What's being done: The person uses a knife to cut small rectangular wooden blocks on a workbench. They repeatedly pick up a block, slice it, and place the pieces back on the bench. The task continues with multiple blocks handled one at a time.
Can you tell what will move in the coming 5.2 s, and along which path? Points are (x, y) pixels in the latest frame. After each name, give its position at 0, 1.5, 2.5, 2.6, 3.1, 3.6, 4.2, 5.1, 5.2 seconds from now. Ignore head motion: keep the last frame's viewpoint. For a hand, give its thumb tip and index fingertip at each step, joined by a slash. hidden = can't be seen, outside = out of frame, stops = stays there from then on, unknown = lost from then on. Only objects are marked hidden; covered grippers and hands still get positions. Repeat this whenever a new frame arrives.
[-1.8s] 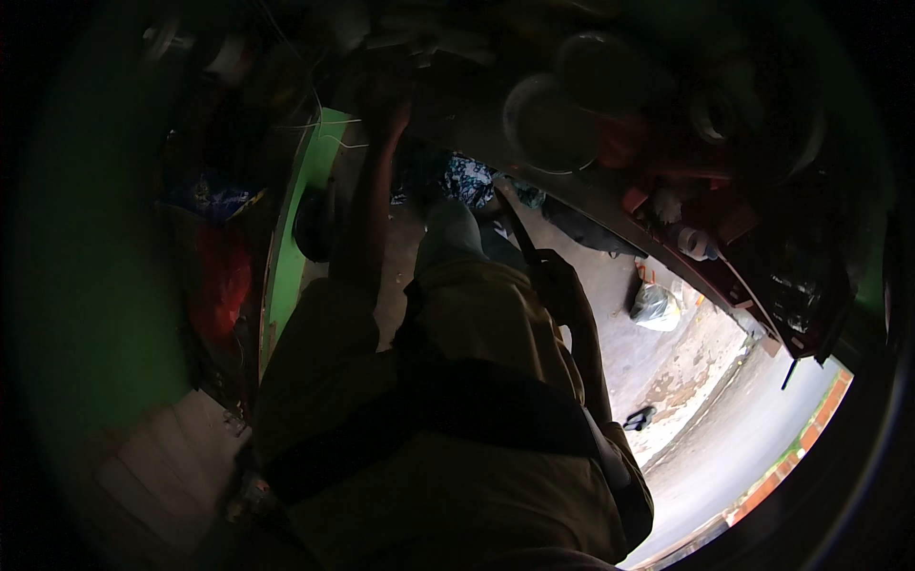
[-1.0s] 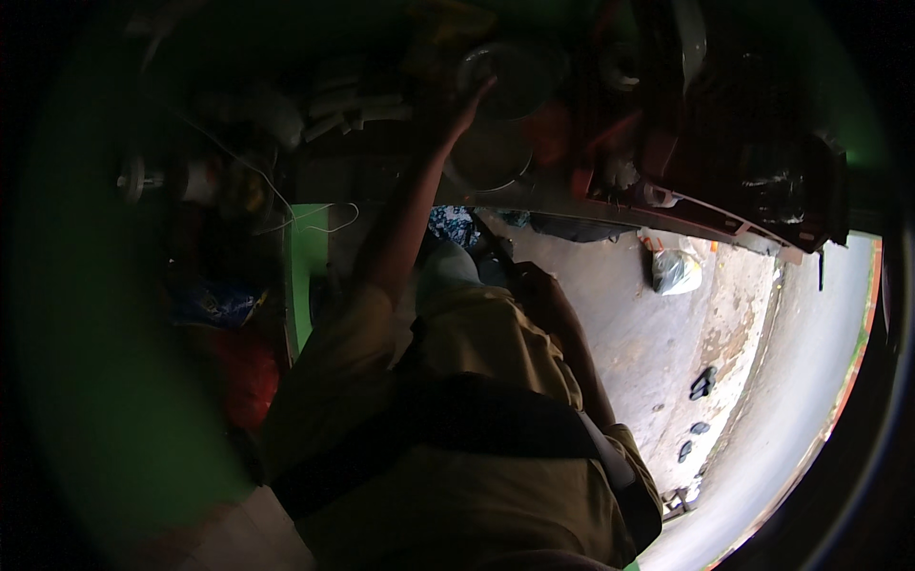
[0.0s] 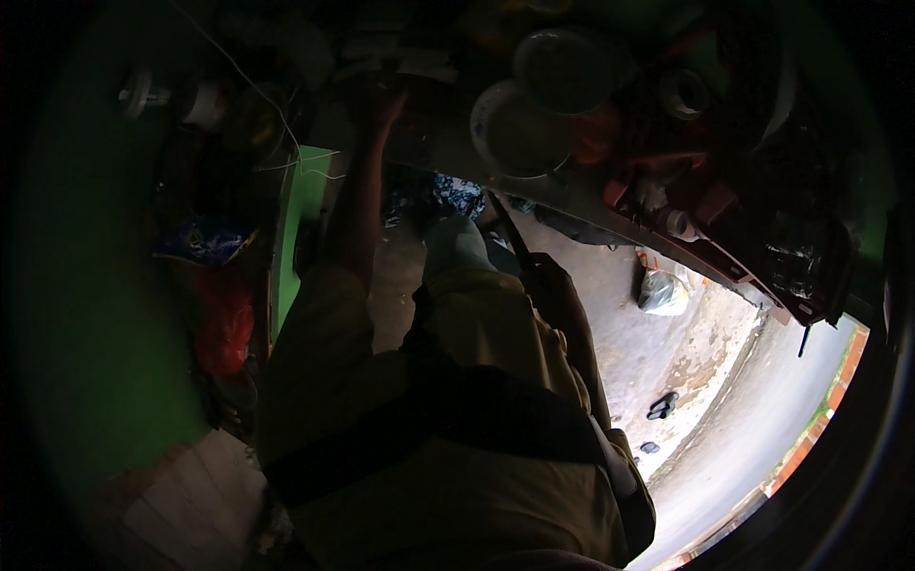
dark-bladed knife: (508, 228) (430, 202) (412, 155) (420, 154) (433, 160) (419, 149) (416, 147) stops
pale rectangular block strip: hidden hidden (400, 46) (392, 43) (399, 89) (405, 100) (408, 102) (417, 115) (416, 114)
left hand: (404, 81)/(381, 75) (354, 81)/(340, 72) (404, 46)/(409, 32) (390, 48)/(398, 34) (400, 97)/(398, 84) (403, 108)/(408, 95) (404, 108)/(408, 96) (413, 126)/(417, 108) (416, 125)/(419, 107)
right hand: (525, 274)/(526, 262) (452, 244)/(451, 222) (405, 208)/(418, 185) (409, 207)/(424, 184) (417, 210)/(435, 187) (414, 190)/(425, 152) (405, 197)/(412, 153) stops

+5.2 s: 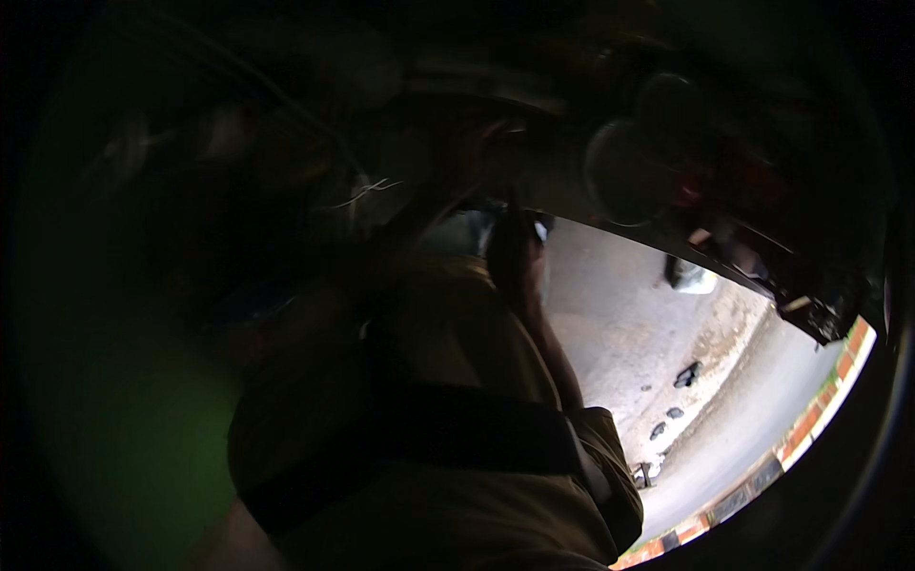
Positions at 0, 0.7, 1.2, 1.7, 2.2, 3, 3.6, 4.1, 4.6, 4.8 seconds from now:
dark-bladed knife: (512, 183) (521, 176) (504, 174) (496, 169) (499, 171) (496, 170) (490, 169) (485, 167) (489, 167) (477, 172)
pale rectangular block strip: (500, 128) (499, 114) (481, 114) (483, 115) (483, 116) (479, 112) (472, 114) (467, 117) stops
left hand: (500, 141)/(505, 121) (491, 130)/(495, 103) (480, 123)/(481, 98) (477, 126)/(484, 110) (476, 127)/(482, 109) (474, 123)/(474, 103) (473, 124)/(461, 85) (470, 129)/(452, 89) (470, 127)/(446, 84) (464, 129)/(438, 87)
right hand: (505, 226)/(514, 183) (505, 222)/(517, 178) (494, 219)/(503, 174) (490, 220)/(501, 176) (491, 220)/(502, 175) (486, 225)/(498, 175) (479, 217)/(490, 168) (476, 217)/(487, 168) (480, 215)/(489, 166) (473, 217)/(479, 168)

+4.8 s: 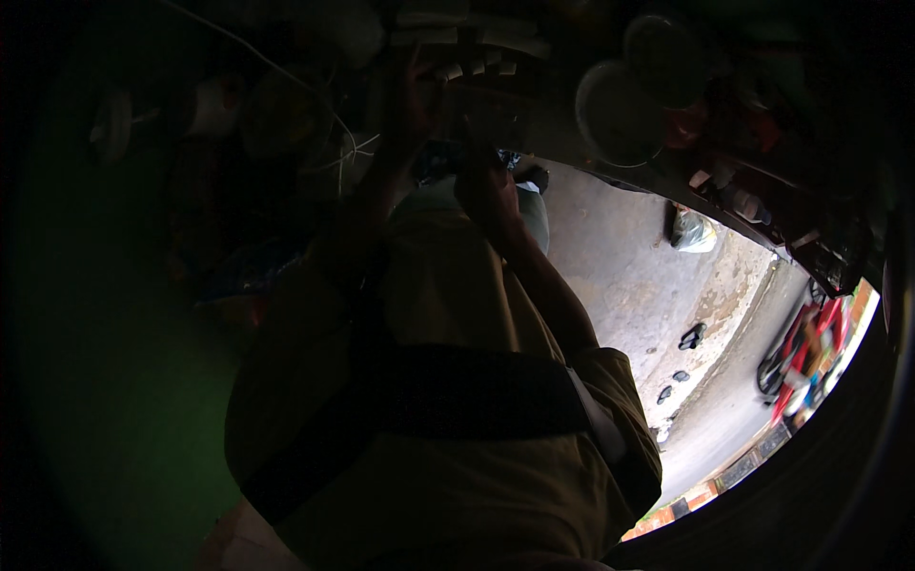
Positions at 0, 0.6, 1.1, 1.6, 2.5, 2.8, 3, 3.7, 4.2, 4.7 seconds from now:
dark-bladed knife: (465, 121) (460, 116) (465, 122) (476, 144) (481, 103) stops
left hand: (448, 84)/(419, 45) (445, 90)/(426, 58) (442, 82)/(425, 54) (434, 80)/(418, 50) (451, 69)/(444, 60) (446, 60)/(446, 60) (437, 65)/(440, 62) (449, 66)/(449, 60) (428, 65)/(425, 61) (422, 81)/(417, 74)
right hand: (465, 173)/(467, 120) (472, 172)/(469, 125) (477, 177)/(478, 126) (510, 184)/(502, 155) (495, 92)/(504, 67) (507, 94)/(516, 77) (508, 103)/(515, 89) (650, 106)/(669, 96) (491, 110)/(505, 90) (485, 106)/(499, 92)

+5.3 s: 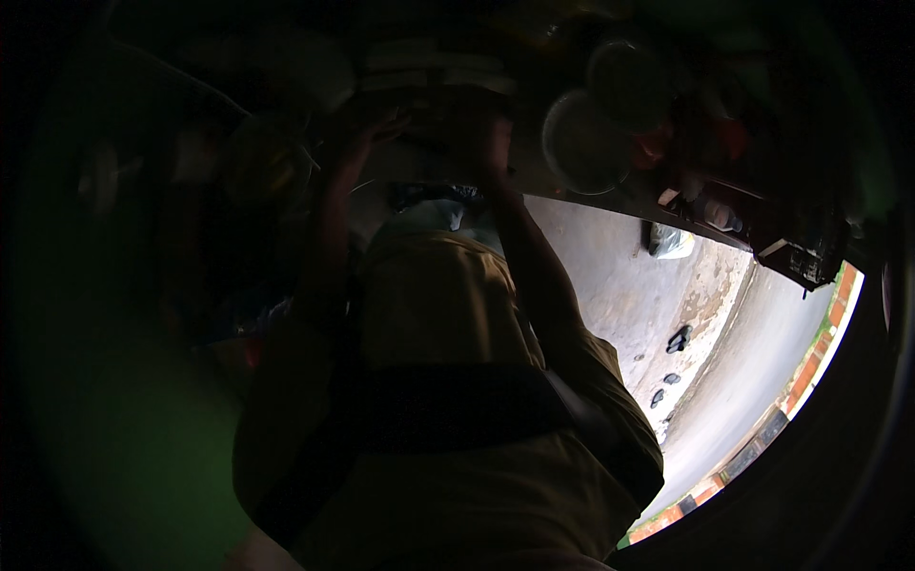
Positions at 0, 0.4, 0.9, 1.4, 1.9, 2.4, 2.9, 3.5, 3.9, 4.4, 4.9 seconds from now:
left hand: (379, 110)/(382, 99) (382, 98)/(397, 89) (377, 118)/(386, 100) (390, 110)/(392, 99) (378, 113)/(386, 105) (402, 125)/(404, 107) (404, 129)/(406, 117) (334, 140)/(356, 128) (346, 143)/(359, 127) (472, 139)/(475, 129) (578, 126)/(564, 107)
right hand: (454, 126)/(467, 111) (503, 111)/(501, 102) (498, 114)/(499, 105) (651, 96)/(674, 92) (476, 133)/(487, 116) (492, 136)/(499, 125) (645, 100)/(664, 95) (439, 107)/(450, 94) (462, 114)/(470, 104) (615, 104)/(627, 95) (601, 143)/(605, 131)

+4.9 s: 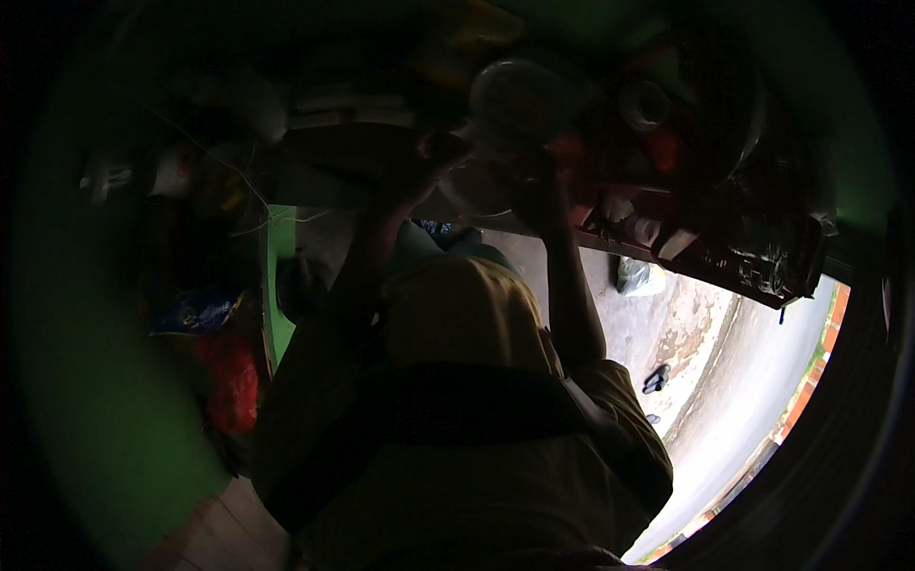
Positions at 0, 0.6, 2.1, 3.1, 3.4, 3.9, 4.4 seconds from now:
dark-bladed knife: (350, 177) (350, 177) (362, 180) (385, 201) (393, 212) (385, 184) (382, 193)
pale rectangular block strip: hidden hidden (357, 94) (346, 80) (351, 77) (366, 139) (361, 142)
left hand: (467, 147)/(463, 132) (403, 166)/(408, 154) (356, 111)/(362, 86) (342, 75)/(341, 67) (341, 84)/(345, 74) (360, 146)/(365, 132) (352, 154)/(357, 139)
right hand: (497, 163)/(504, 152) (542, 117)/(550, 109) (398, 205)/(389, 186) (413, 243)/(416, 212) (401, 255)/(407, 231) (390, 243)/(394, 204) (384, 246)/(382, 201)

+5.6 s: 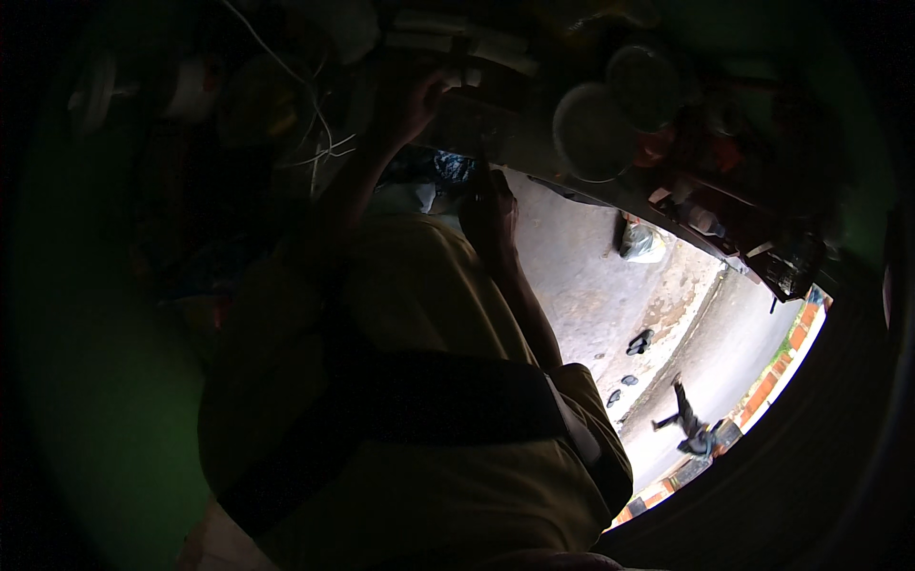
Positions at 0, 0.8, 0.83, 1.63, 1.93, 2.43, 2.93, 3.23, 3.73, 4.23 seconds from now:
dark-bladed knife: (482, 147) (458, 136) (460, 139) (470, 133) (455, 132) (458, 133) (456, 135) (450, 133) stops
left hand: (447, 88)/(447, 71) (439, 91)/(442, 78) (438, 93)/(443, 79) (436, 87)/(438, 73) (436, 88)/(436, 77) (431, 88)/(433, 74) (425, 91)/(418, 60) (425, 89)/(420, 64) (428, 89)/(425, 76) (423, 93)/(423, 73)
right hand: (471, 185)/(483, 140) (446, 195)/(462, 142) (446, 196)/(462, 144) (456, 185)/(471, 138) (446, 185)/(457, 136) (454, 184)/(459, 137) (452, 181)/(457, 137) (449, 178)/(451, 132) (437, 186)/(446, 137) (440, 184)/(454, 134)

